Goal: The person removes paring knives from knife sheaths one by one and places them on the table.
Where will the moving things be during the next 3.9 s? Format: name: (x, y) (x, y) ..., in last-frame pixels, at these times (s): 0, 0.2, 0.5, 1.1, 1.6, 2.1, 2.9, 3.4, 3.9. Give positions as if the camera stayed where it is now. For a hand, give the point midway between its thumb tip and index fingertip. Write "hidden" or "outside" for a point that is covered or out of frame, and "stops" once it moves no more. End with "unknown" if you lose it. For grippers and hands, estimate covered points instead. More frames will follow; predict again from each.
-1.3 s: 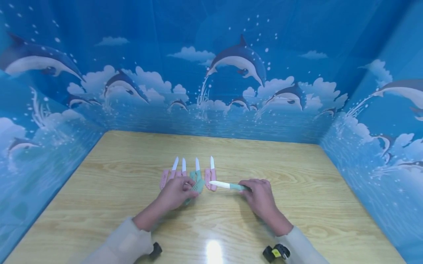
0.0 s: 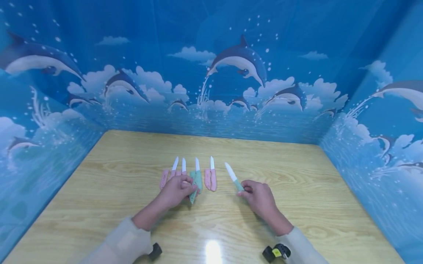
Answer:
green-handled paring knife: (235, 180) (237, 180) (238, 178) (238, 178) (238, 172) (235, 169) (231, 168) (230, 170) (228, 172)
green knife sheath: (194, 194) (194, 194) (194, 195) (196, 191) (206, 180) (215, 176) (222, 176) (222, 180) (223, 181)
left hand: (195, 186) (195, 187) (195, 186) (196, 184) (206, 178) (215, 174) (220, 174) (222, 177) (221, 178)
right hand: (238, 190) (238, 189) (237, 189) (237, 189) (236, 183) (233, 179) (230, 176) stops

